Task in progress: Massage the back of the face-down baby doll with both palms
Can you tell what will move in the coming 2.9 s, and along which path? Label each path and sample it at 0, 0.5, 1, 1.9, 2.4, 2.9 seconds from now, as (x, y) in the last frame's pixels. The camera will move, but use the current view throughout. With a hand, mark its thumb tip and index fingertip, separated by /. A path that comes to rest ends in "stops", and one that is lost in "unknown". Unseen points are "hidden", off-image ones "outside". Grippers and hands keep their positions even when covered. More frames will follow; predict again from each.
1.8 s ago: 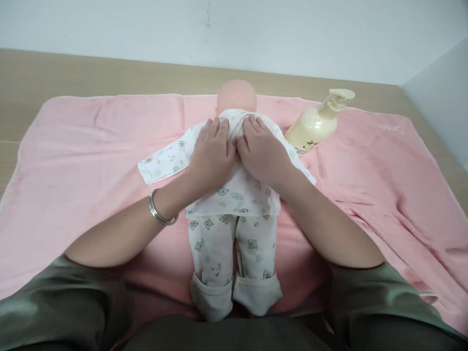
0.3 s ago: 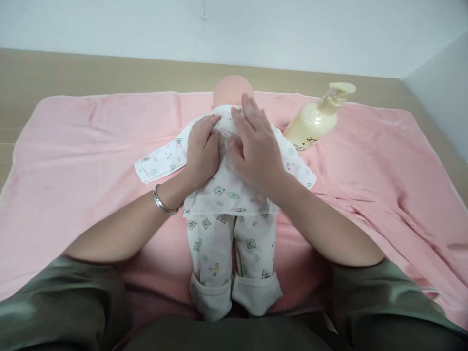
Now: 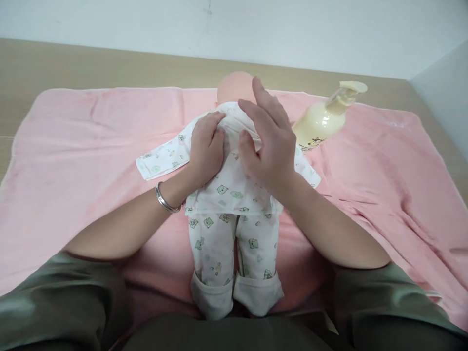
left hand: (220, 129)/(229, 117) (220, 130)/(228, 116) (224, 131)/(229, 117) (228, 130)/(230, 118) (250, 124)/(251, 112) (298, 15)/(318, 43)
right hand: (245, 130)/(228, 106) (242, 134)/(229, 114) (241, 138)/(228, 118) (244, 136)/(228, 126) unknown

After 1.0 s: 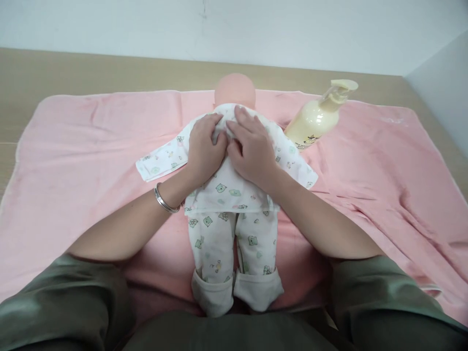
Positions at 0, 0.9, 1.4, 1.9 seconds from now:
left hand: (222, 131)/(226, 118) (225, 130)/(227, 118) (246, 124)/(246, 112) (288, 17)/(310, 43)

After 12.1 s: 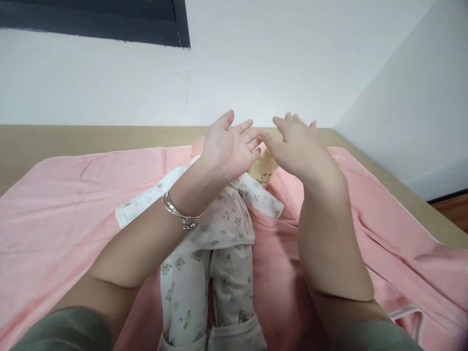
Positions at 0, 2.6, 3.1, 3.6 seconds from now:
left hand: (234, 111)/(247, 116) (195, 146)/(240, 144) (141, 120)/(192, 122) unknown

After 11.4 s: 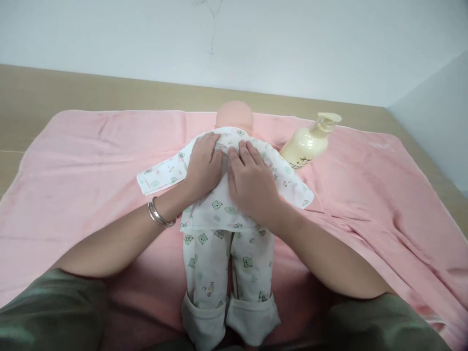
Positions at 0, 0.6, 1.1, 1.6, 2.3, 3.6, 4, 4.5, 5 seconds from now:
left hand: (217, 151)/(223, 135) (220, 146)/(223, 134) (223, 150)/(223, 135) (225, 150)/(223, 135) (223, 151)/(223, 136) (228, 156)/(225, 137) (231, 154)/(228, 139) (227, 148)/(227, 134) (222, 157)/(227, 136)
right hand: (232, 165)/(231, 144) (234, 159)/(239, 142) (234, 161)/(243, 142) (236, 151)/(242, 139) (233, 153)/(241, 132) (233, 159)/(240, 137) (238, 152)/(245, 131) (234, 161)/(238, 141) (232, 161)/(241, 141)

